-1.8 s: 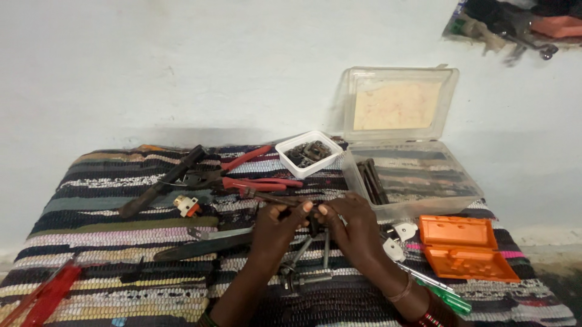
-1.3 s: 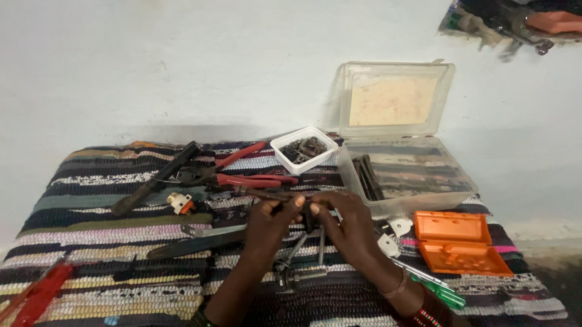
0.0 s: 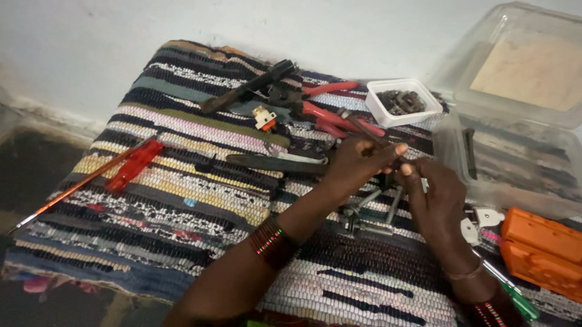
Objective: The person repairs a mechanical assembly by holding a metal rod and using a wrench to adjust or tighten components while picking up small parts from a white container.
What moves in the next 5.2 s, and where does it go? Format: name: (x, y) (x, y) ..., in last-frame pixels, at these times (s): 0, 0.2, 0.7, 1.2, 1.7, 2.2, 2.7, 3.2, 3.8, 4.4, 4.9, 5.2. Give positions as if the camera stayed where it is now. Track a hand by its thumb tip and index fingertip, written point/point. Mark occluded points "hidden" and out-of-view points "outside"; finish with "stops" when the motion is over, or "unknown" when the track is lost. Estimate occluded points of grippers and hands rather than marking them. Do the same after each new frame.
left hand: (401, 148)/(395, 163) (401, 150)/(397, 161) (401, 151)/(395, 159) (401, 150)/(398, 158) (401, 151)/(398, 158) (400, 153)/(398, 155) (397, 146)/(397, 147) (391, 144)/(390, 160) (386, 142)/(388, 155) (386, 140)/(389, 155) stops
right hand: (406, 166)/(406, 169) (408, 164)/(406, 164) (405, 165)/(408, 161) (405, 165)/(408, 158) (408, 163)/(408, 160) (406, 165)/(410, 157) (407, 165)/(410, 154) (423, 157)/(407, 157) (439, 153)/(406, 161) (445, 152)/(412, 154) (438, 154)/(403, 159) (442, 153)/(407, 157)

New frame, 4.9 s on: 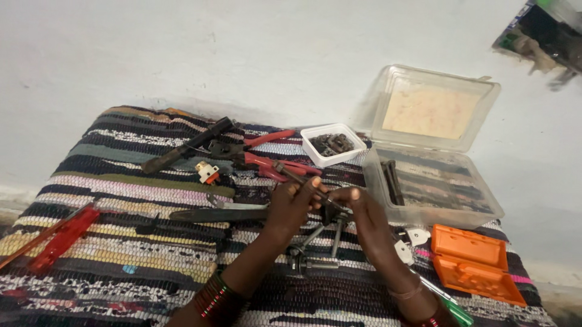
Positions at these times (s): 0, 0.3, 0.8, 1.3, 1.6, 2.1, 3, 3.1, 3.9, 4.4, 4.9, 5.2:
long rusty bolt: (309, 186) (308, 185) (306, 185) (305, 182) (305, 182) (268, 154) (198, 145) (195, 146) (196, 145) (220, 152) (233, 155) (238, 160)
small metal nut: (329, 200) (331, 198) (327, 198) (327, 195) (327, 198) (290, 162) hidden hidden hidden hidden hidden hidden
left hand: (316, 179)/(324, 193) (315, 179)/(324, 194) (311, 177)/(321, 192) (311, 176)/(318, 189) (312, 176)/(318, 191) (266, 145)/(281, 159) (191, 133)/(212, 141) (185, 136)/(204, 142) (192, 137)/(210, 143) (220, 142)/(238, 153) (233, 146)/(248, 157) (240, 150)/(255, 162)
right hand: (359, 191)/(335, 197) (363, 190)/(338, 195) (360, 190)/(333, 197) (371, 189)/(338, 191) (354, 192)/(331, 192) (248, 320)/(252, 250) outside outside outside outside outside/(129, 317) outside

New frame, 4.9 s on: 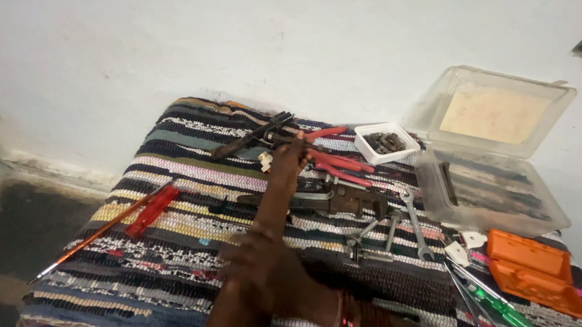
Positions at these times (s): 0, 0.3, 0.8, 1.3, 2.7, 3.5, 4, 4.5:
long rusty bolt: (298, 143) (302, 148) (312, 148) (324, 152) (330, 155) (321, 152) (317, 150) (330, 149)
left hand: (299, 134)/(310, 145) (306, 139)/(316, 151) (317, 140)/(327, 154) (329, 146)/(336, 158) (338, 148)/(343, 160) (324, 145)/(318, 159) (322, 145)/(316, 156) (336, 148)/(330, 138)
right hand: (246, 284)/(223, 266) outside/(199, 308) (342, 160)/(350, 140) (351, 162)/(343, 167) (350, 167)/(342, 166) (347, 166)/(346, 158) (349, 165)/(349, 156) (352, 166)/(351, 158)

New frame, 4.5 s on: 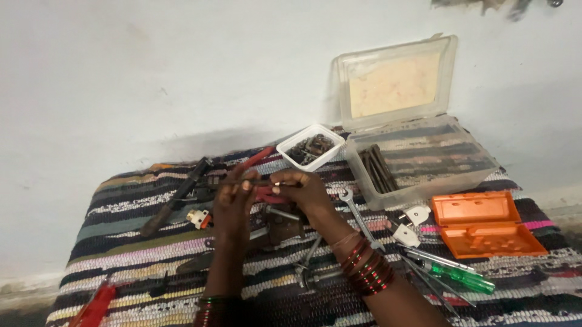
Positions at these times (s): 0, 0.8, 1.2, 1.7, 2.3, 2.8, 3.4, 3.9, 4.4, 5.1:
long rusty bolt: (246, 183) (239, 181) (240, 182) (236, 187) (246, 188) (274, 182) (292, 159) (284, 160) (273, 160) (271, 159)
small metal nut: (276, 184) (272, 182) (276, 181) (270, 185) (278, 188) (307, 175) (317, 163) (314, 162) (307, 168) (302, 165)
left hand: (248, 181)/(243, 170) (244, 173)/(251, 179) (253, 182)/(240, 162) (244, 177)/(249, 178) (251, 183)/(254, 198) (275, 180)/(285, 173) (292, 156)/(288, 140) (292, 151)/(288, 154) (278, 152)/(282, 163) (278, 149)/(278, 161)
right hand: (276, 189)/(274, 181) (272, 187)/(269, 176) (275, 184)/(271, 176) (270, 190)/(267, 180) (277, 193)/(275, 183) (308, 180)/(305, 169) (315, 167)/(315, 160) (313, 167)/(313, 156) (306, 174)/(306, 164) (301, 172)/(301, 161)

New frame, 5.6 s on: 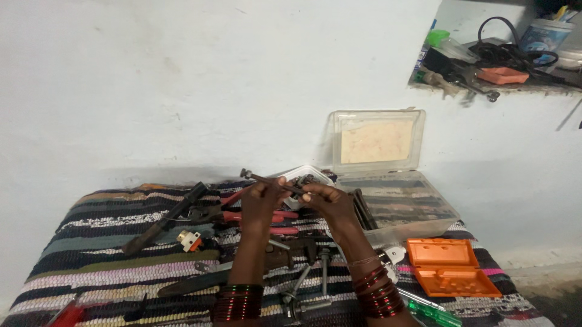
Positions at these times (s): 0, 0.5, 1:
long rusty bolt: (275, 183) (255, 185) (255, 184)
left hand: (282, 177)/(283, 182) (258, 175)/(269, 184) (264, 177)/(272, 179)

